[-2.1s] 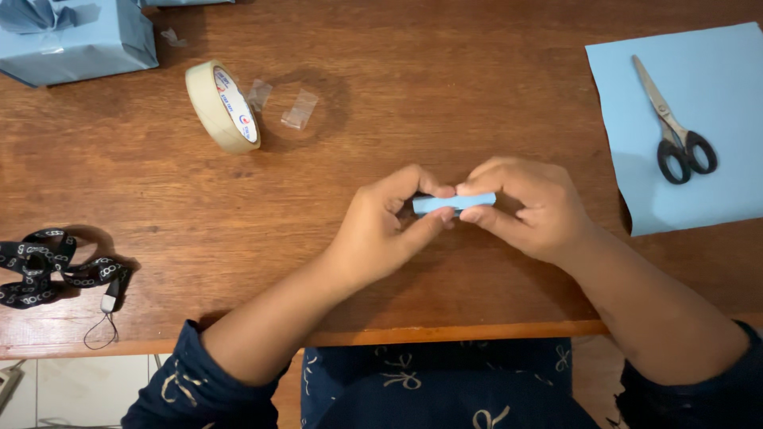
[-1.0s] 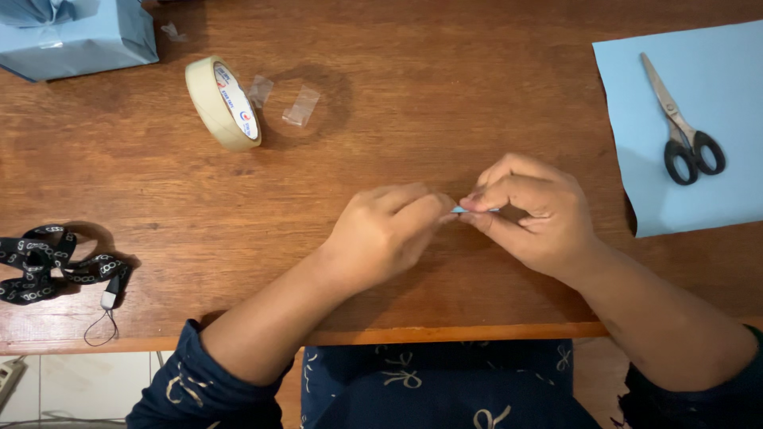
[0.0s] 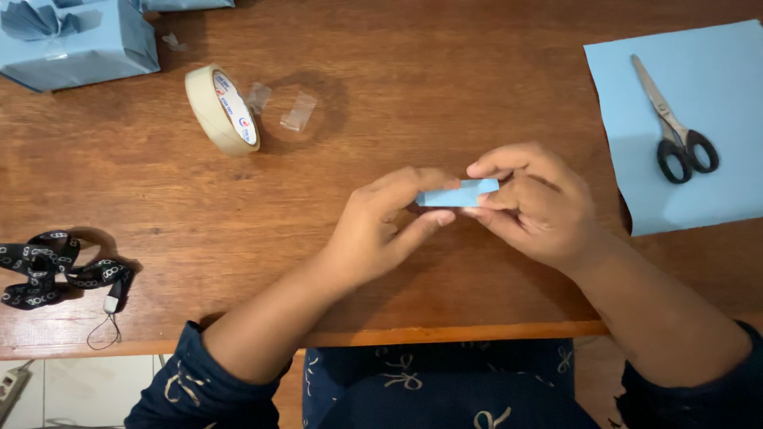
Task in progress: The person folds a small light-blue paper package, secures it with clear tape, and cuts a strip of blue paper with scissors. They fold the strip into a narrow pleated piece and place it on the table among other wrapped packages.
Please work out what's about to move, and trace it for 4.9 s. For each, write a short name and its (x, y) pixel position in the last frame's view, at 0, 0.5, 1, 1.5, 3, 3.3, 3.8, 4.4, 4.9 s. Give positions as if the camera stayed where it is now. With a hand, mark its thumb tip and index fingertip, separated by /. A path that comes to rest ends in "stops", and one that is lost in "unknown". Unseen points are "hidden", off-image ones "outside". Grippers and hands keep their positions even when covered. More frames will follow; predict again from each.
pleated light-blue paper strip: (458, 194) (455, 204) (452, 215) (455, 207) (269, 183) (177, 150) (144, 93) (87, 46) (91, 52)
left hand: (450, 219)/(453, 184) (442, 218)/(448, 197) (434, 218)/(443, 217) (438, 224)/(449, 203) (254, 205)/(246, 192) (133, 143)/(158, 138) (97, 107)/(101, 83) (93, 71)/(73, 45) (97, 73)/(80, 52)
right hand: (460, 211)/(485, 200) (466, 212)/(466, 196) (475, 225)/(468, 222) (466, 214)/(461, 202) (277, 186)/(279, 179) (190, 130)/(212, 137) (176, 61)/(167, 43) outside outside

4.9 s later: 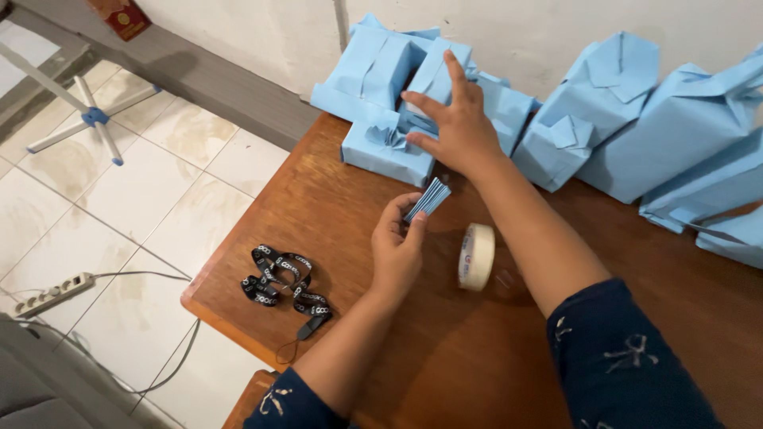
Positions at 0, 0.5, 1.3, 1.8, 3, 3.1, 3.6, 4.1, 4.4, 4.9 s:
pleated light-blue paper strip: (428, 200) (425, 199) (415, 193) (404, 199) (493, 267) (523, 291) (531, 297) (551, 329) (584, 378) (578, 381)
small blue wrapped package: (414, 123) (414, 123) (435, 98) (432, 104) (560, 348) (565, 355) (559, 348) (544, 372) (564, 393) (564, 393)
blue wrapped box with exposed white end: (438, 74) (485, 99) (485, 132) (485, 132) (485, 132) (485, 132) (485, 132) (485, 132) (485, 132) hidden
left hand: (423, 213)/(421, 196) (421, 210)/(419, 193) (412, 205)/(406, 186) (402, 210)/(395, 192) (480, 283)/(476, 261) (507, 303)/(506, 284) (523, 304)/(523, 289) (539, 335)/(540, 318) (564, 382)/(583, 369) (574, 388)/(588, 365)
right hand: (412, 143)/(407, 104) (459, 131)/(474, 105) (427, 128)/(443, 86) (421, 139)/(444, 93) (546, 385)/(568, 309) (553, 395)/(582, 316) (609, 353)/(593, 315) (587, 386)/(583, 364) (601, 385)/(604, 356) (584, 385)/(589, 376)

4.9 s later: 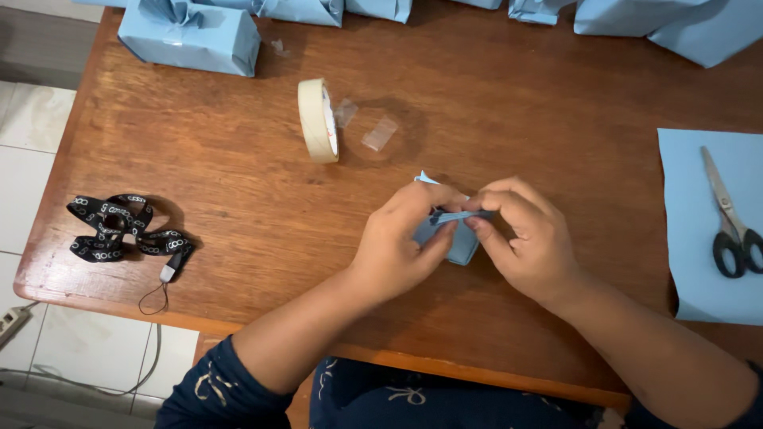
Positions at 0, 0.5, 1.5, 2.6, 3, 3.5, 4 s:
pleated light-blue paper strip: (458, 217) (445, 215) (454, 211) (442, 187) (439, 181) (440, 184) (441, 187)
left hand: (454, 225)/(457, 195) (456, 231)/(455, 205) (449, 215)/(441, 207) (443, 201)/(435, 187) (441, 203)/(439, 176) stops
right hand: (469, 220)/(470, 208) (465, 222)/(472, 215) (462, 210)/(469, 202) (458, 203)/(462, 192) (450, 203)/(459, 190) (457, 210)/(458, 194) (457, 215)/(457, 195)

